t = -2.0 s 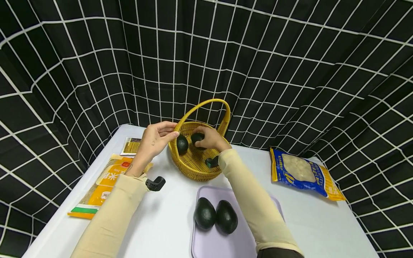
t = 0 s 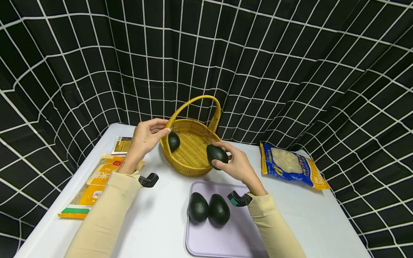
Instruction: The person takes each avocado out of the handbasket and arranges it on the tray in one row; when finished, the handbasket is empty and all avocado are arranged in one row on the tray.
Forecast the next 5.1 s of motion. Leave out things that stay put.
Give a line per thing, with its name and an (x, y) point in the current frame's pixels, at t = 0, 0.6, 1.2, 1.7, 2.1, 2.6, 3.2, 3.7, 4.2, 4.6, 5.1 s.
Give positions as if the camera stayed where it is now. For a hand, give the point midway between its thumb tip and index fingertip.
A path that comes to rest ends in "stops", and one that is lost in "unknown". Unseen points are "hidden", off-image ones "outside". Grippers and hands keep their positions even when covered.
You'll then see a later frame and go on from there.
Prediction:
dark green avocado: (217, 156) (227, 173) (238, 192) (243, 210) (240, 213) stops
right hand: (217, 153) (228, 170) (239, 190) (242, 205) (240, 209) (239, 208) (240, 208) (238, 188) (225, 167) (214, 153) (201, 144)

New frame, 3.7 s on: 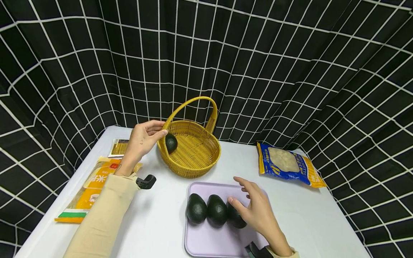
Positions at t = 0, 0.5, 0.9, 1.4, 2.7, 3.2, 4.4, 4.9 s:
right hand: (236, 188) (222, 168) (211, 153) (198, 145) (176, 134) (173, 133) (170, 139) (170, 140)

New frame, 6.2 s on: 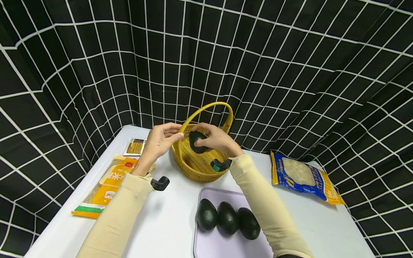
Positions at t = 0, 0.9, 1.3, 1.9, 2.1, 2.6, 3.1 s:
dark green avocado: (198, 142) (219, 153) (229, 161) (252, 182) (257, 187) (267, 202) (272, 220)
right hand: (198, 138) (219, 149) (230, 158) (253, 178) (258, 184) (269, 199) (274, 214)

